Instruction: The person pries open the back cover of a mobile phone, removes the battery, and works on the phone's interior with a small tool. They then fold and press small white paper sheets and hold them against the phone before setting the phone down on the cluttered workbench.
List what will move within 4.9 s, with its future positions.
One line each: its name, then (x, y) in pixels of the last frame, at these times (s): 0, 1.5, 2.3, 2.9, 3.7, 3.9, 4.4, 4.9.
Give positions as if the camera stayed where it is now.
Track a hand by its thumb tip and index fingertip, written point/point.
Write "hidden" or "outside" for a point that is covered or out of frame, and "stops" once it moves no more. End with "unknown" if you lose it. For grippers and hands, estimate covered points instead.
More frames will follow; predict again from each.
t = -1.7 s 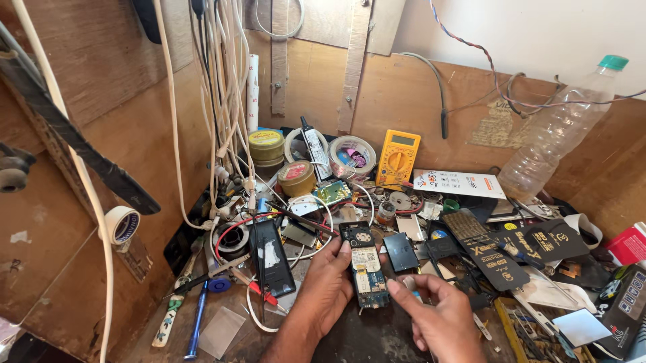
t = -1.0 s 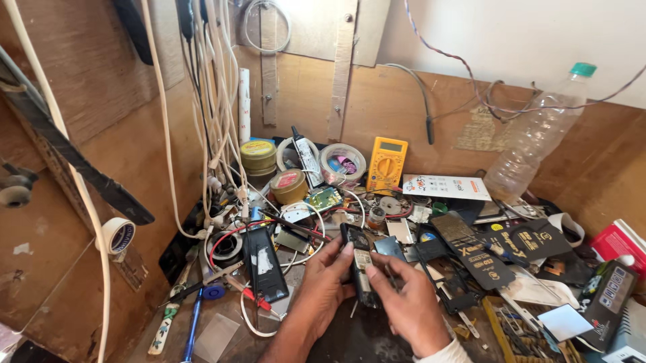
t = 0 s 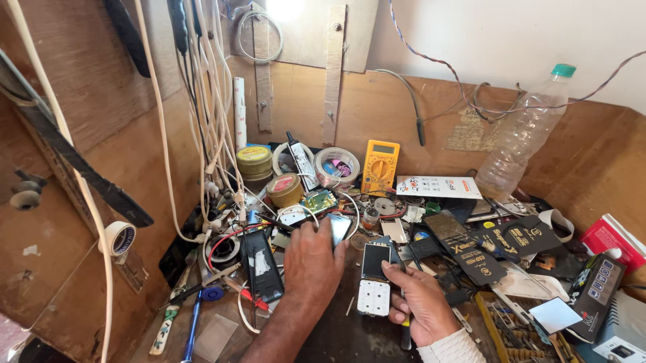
phone body with circuit board and screen: (374, 279) (355, 266) (361, 263) (352, 262) (338, 274) (336, 276) (335, 275) (334, 271)
black phone cover with keypad: (334, 230) (315, 243) stops
utility knife with blue and yellow handle: (406, 323) (407, 275) (421, 264) (418, 273) (433, 295) stops
left hand: (344, 245)/(325, 225) (350, 289)/(339, 243) (364, 276)/(351, 238) (361, 274)/(340, 225) (329, 300)/(308, 254) (322, 304)/(300, 258) (319, 308)/(298, 259) (315, 308)/(296, 260)
right hand: (387, 265)/(389, 273) (386, 272)/(401, 257) (410, 264)/(423, 249) (405, 267)/(417, 249) (372, 283)/(379, 269) (371, 285)/(375, 271) (347, 289)/(347, 275) (323, 295)/(327, 286)

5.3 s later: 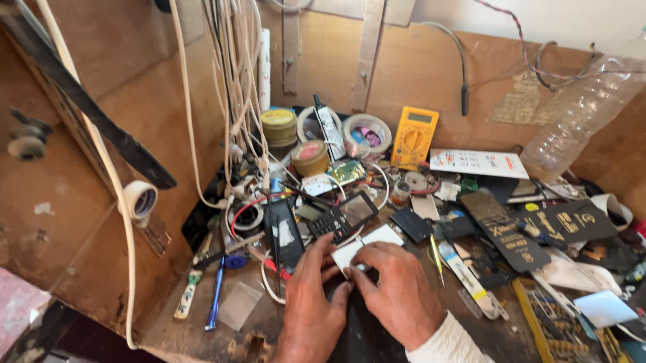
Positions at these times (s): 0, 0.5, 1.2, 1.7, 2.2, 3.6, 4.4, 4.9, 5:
phone body with circuit board and screen: (365, 247) (382, 238) (384, 236) (382, 235) (382, 235) (368, 243) (383, 238) stops
small white sheet: (347, 255) (364, 243) (367, 242) (366, 239) (365, 239) (378, 235) (431, 242) (427, 262) (427, 262)
left hand: (346, 285)/(329, 234) (363, 262)/(353, 219) (362, 263)/(351, 217) (361, 263)/(350, 217) (360, 263)/(351, 215) (367, 264)/(352, 219) (370, 260)/(352, 220) (365, 262)/(356, 219) (362, 262)/(354, 216)
right hand: (353, 269)/(358, 261) (369, 255)/(373, 247) (370, 254)/(378, 245) (370, 255)/(375, 240) (369, 253)/(374, 241) (384, 243)/(387, 228) (451, 248)/(457, 239) (403, 253)/(406, 246) (393, 254)/(397, 244)

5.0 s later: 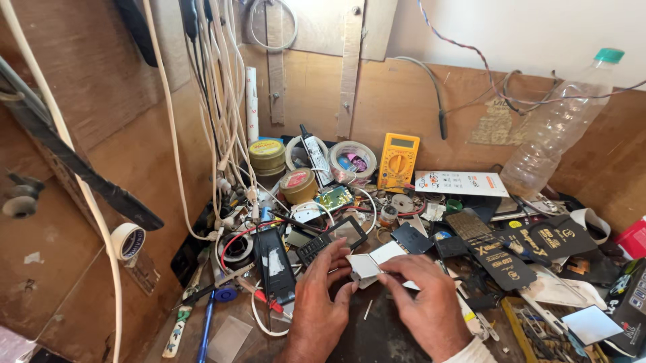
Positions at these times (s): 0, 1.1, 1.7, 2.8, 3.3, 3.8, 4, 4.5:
thin white-edged screen frame: hidden (360, 264) (362, 259) (357, 258) (348, 251) (366, 238) (379, 233) (432, 258)
left hand: (353, 288)/(343, 242) (350, 283)/(339, 237) (367, 279)/(340, 236) (354, 272)/(344, 243) (352, 270)/(339, 241) (352, 270)/(338, 240) (354, 269)/(343, 244) (367, 277)/(353, 251)
right hand: (382, 278)/(385, 268) (369, 277)/(371, 268) (373, 270)/(376, 264) (367, 268)/(370, 259) (371, 254)/(364, 242) (381, 236)/(382, 228) (392, 228)/(394, 225) (453, 254)/(448, 254)

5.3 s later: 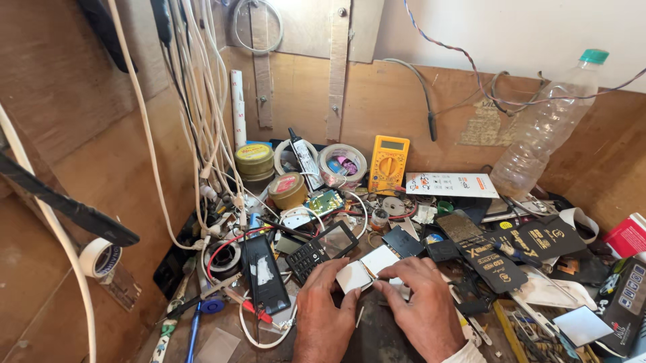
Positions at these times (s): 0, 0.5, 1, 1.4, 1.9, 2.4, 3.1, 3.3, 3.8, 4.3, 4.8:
right hand: (380, 285)/(383, 273) (373, 283)/(378, 273) (375, 276)/(382, 275) (376, 277)/(384, 276) (377, 278)/(382, 275) (377, 268)/(383, 266) stops

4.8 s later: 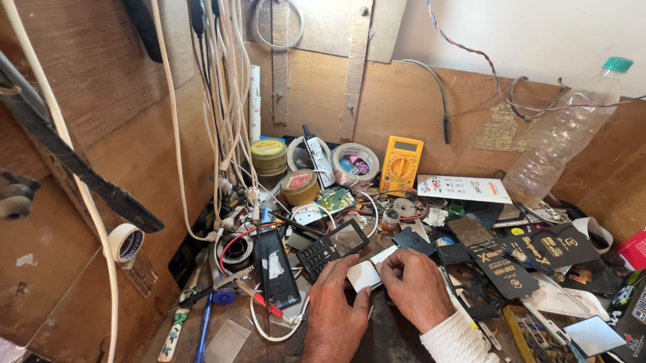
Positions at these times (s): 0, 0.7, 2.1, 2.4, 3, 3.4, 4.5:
right hand: (381, 266)/(392, 271) (385, 266)/(394, 271) (412, 281)/(415, 274) (448, 283)/(454, 281) (433, 301)/(440, 298) (391, 290)/(392, 284) (386, 283)/(389, 277)

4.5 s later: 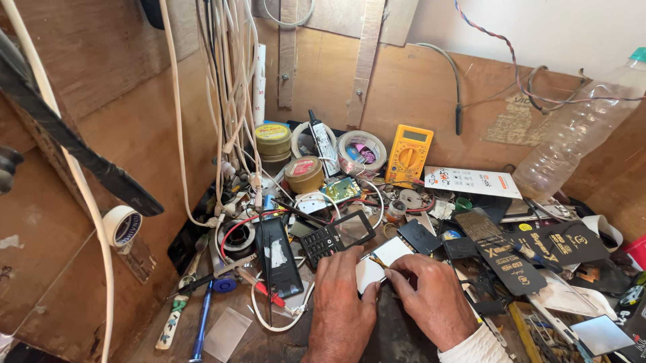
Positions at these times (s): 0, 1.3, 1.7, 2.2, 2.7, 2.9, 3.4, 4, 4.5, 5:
left hand: (374, 290)/(357, 249) (373, 288)/(359, 248) (374, 288)/(358, 247) (374, 287)/(358, 248) (375, 288)/(355, 244) (374, 291)/(356, 240) (358, 270)/(350, 246) (357, 274)/(353, 248) stops
right hand: (391, 275)/(394, 269) (398, 272)/(399, 269) (414, 270)/(420, 267) (411, 291)/(418, 288) (404, 294)/(410, 285) (400, 290)/(401, 280) (383, 284)/(383, 273) (378, 284)/(377, 274) (369, 285)/(373, 275) (371, 289)/(370, 276)

